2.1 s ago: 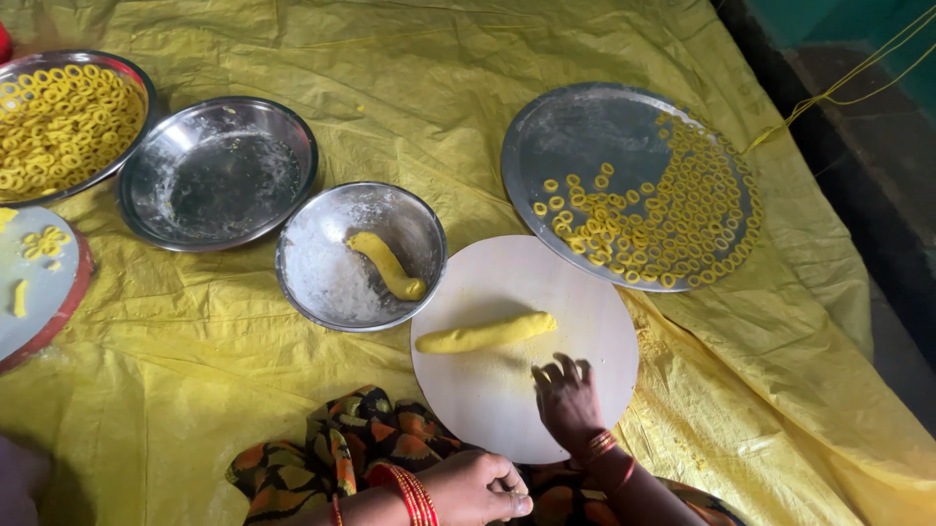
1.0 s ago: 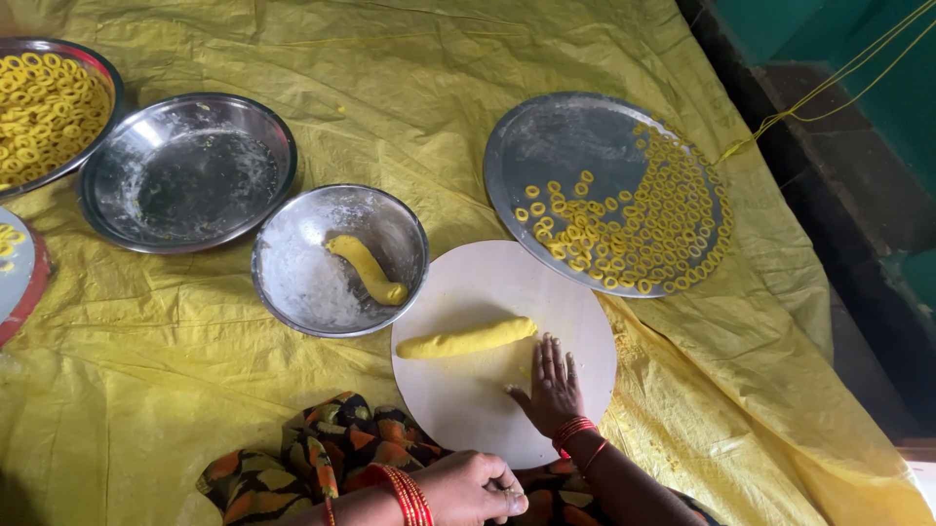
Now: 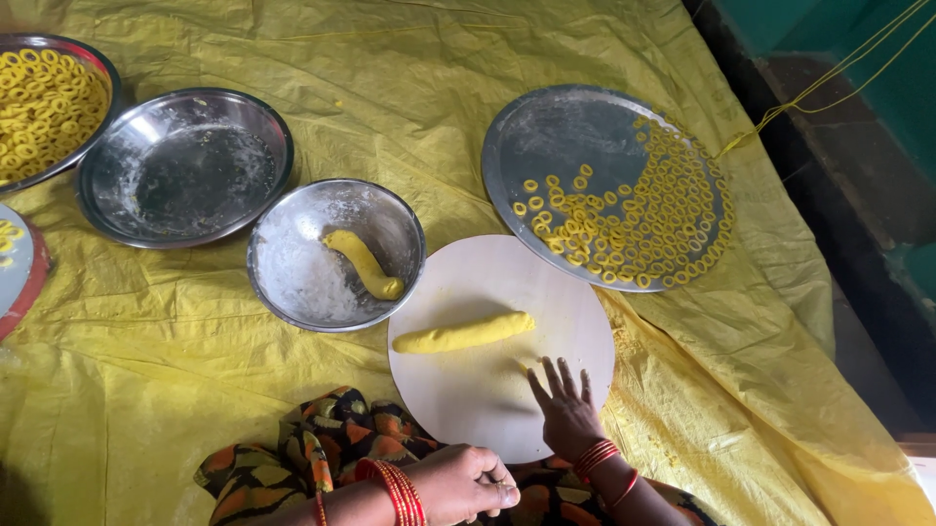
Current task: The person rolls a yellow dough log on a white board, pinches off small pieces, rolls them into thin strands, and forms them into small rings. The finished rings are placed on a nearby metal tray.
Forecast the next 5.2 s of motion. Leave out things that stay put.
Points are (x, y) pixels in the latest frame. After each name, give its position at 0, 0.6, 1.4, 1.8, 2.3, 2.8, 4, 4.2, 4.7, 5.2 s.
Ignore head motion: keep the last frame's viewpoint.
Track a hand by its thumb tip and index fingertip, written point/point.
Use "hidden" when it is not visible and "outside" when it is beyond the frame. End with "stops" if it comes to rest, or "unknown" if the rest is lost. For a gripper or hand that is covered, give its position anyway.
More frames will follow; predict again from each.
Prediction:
small yellow dough piece: hidden hidden (542, 356) (542, 351) (542, 347) (543, 344) (504, 370) (507, 365) (515, 354) (524, 343)
right hand: (562, 414)/(530, 368) (560, 410)/(528, 369) (589, 399)/(576, 350) (573, 392)/(557, 344) (563, 388)/(553, 342) (568, 389)/(551, 342) (483, 429)/(504, 373) (508, 393)/(536, 345) (510, 389)/(541, 342) (501, 402)/(527, 350)

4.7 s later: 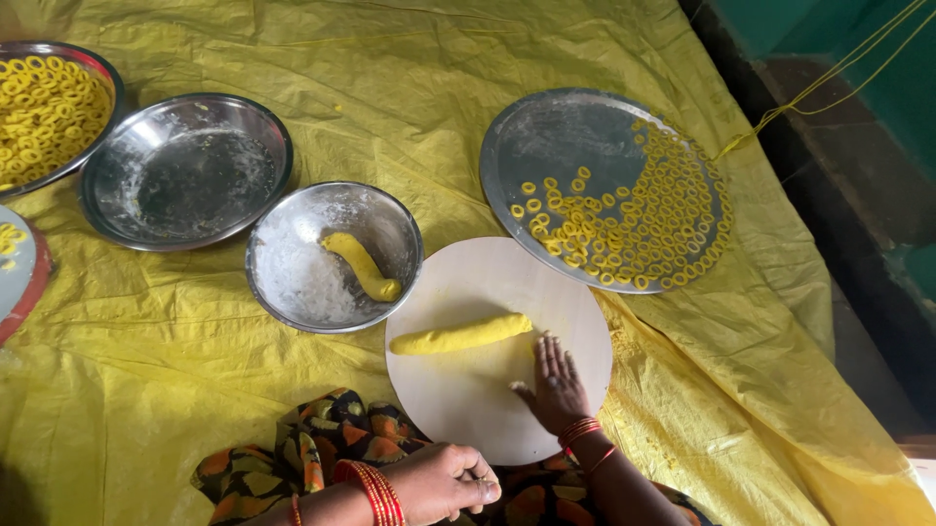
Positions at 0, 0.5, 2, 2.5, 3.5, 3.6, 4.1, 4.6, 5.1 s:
small yellow dough piece: (512, 354) (521, 343) (513, 354) (510, 348) (493, 363) (505, 352) (513, 349) (510, 343) (504, 348)
right hand: (507, 389)/(538, 343) (497, 403)/(523, 351) (496, 396)/(520, 347) (493, 402)/(514, 352) (477, 431)/(495, 376) (492, 412)/(515, 359) (498, 405)/(522, 356) (494, 390)/(514, 344) (483, 398)/(505, 349)

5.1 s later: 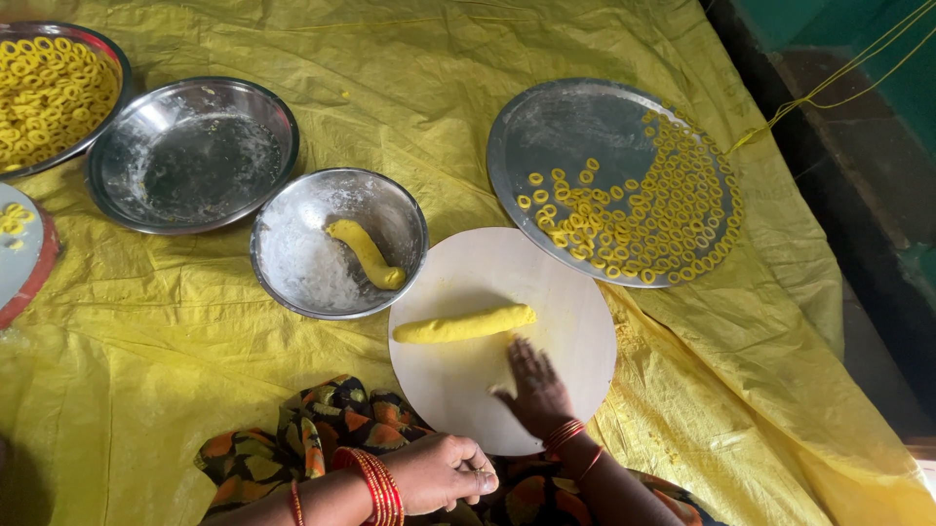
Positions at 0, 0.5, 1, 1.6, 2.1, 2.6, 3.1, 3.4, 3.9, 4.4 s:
small yellow dough piece: (510, 340) (536, 349) (546, 352) (479, 400) (483, 412) (501, 425) (498, 418) (498, 419) (492, 432) (488, 435)
left hand: (495, 481)/(486, 486) (493, 482)/(483, 486) (486, 473)/(481, 479) (472, 424)/(485, 400) (464, 399)/(476, 389) (489, 422)/(486, 408) (490, 420)/(491, 409) (490, 425)/(488, 413) (490, 432)/(489, 399) (487, 422)/(489, 404)
right hand: (489, 390)/(512, 342) (560, 345)/(562, 334) (553, 364)/(557, 360) (506, 418)/(506, 401) (514, 424)/(508, 412) (524, 412)/(518, 402) (507, 423)/(504, 404) (506, 421)/(499, 409) (502, 434)/(492, 419) (500, 444)/(494, 422)

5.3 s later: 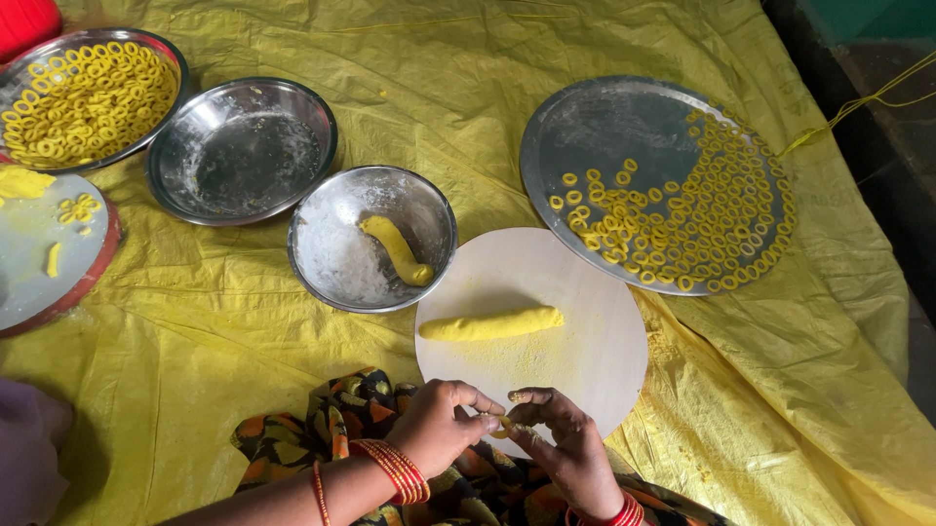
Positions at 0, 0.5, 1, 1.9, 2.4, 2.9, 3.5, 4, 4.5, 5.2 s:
small yellow dough piece: (500, 428) (500, 427) (499, 426) (496, 427) (495, 425) (506, 416) (644, 255) hidden hidden hidden
left hand: (496, 424)/(499, 416) (495, 413)/(502, 406) (497, 411)/(500, 410) (495, 416)/(496, 408) (492, 414)/(495, 402) (495, 417)/(484, 391) (490, 420)/(484, 401) (492, 424)/(487, 410) (493, 426)/(489, 411) (498, 432)/(492, 416)
right hand: (514, 433)/(514, 400) (516, 429)/(516, 400) (515, 430)/(514, 401) (514, 430)/(512, 400) (516, 429)/(511, 402) (520, 418)/(508, 389) (626, 253)/(627, 244) (561, 325)/(563, 290) (567, 315)/(563, 304) (581, 350)/(582, 346)

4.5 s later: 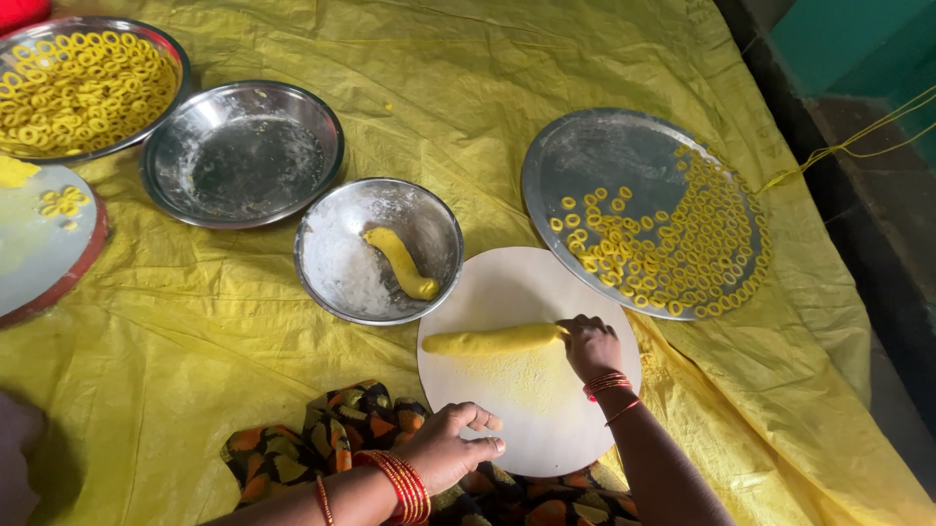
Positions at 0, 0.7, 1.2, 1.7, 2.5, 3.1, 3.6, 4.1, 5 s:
small yellow dough piece: hidden (576, 367) (511, 406) (527, 394) (551, 375) (505, 417) (527, 410) (517, 419) (501, 432)
left hand: (502, 444)/(494, 429) (505, 451)/(496, 435) (492, 436)/(479, 400) (497, 440)/(493, 412) (483, 414)/(489, 408) (494, 417)/(494, 396) (508, 389)/(511, 375) (532, 373)/(538, 352) (494, 349)/(520, 337)
right hand: (563, 336)/(559, 326) (576, 372)/(578, 367) (518, 424)/(513, 404) (497, 459)/(499, 426) (551, 391)/(549, 368) (510, 425)/(510, 406) (531, 422)/(532, 407) (535, 424)/(553, 383) (484, 444)/(524, 397)

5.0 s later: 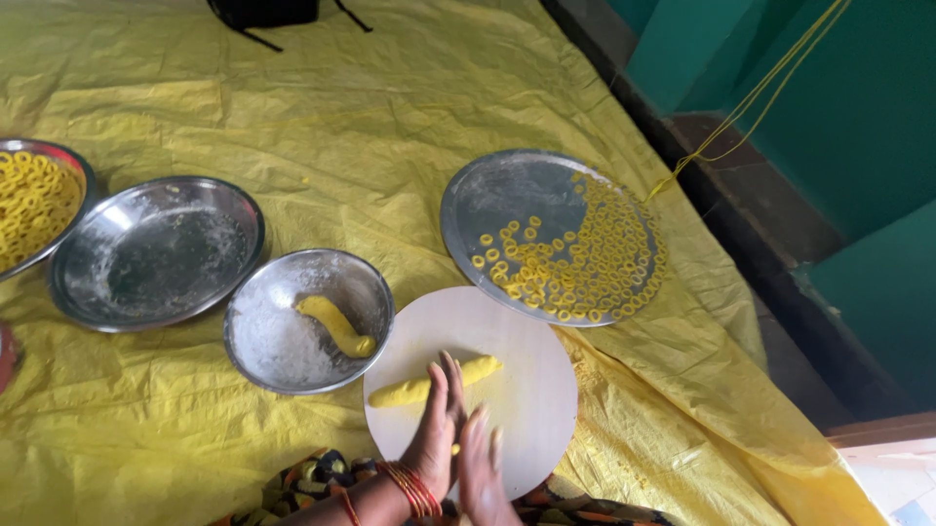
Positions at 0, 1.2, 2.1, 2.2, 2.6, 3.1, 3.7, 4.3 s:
small yellow dough piece: (455, 449) hidden (469, 421) (448, 452) (475, 432) (460, 414) (453, 442) (481, 420)
left hand: (428, 369)/(457, 355) (415, 350)/(469, 350) (422, 358)/(484, 349) (416, 356)/(472, 342) (427, 361)/(507, 354) (412, 360)/(487, 352) (422, 360)/(475, 354) (424, 360)/(491, 356)
right hand: (444, 466)/(473, 411) (436, 488)/(456, 402) (452, 487)/(481, 410) (442, 497)/(461, 428) (492, 458)/(509, 382) (466, 463)/(475, 407) (433, 501)/(454, 432) (469, 480)/(489, 409)

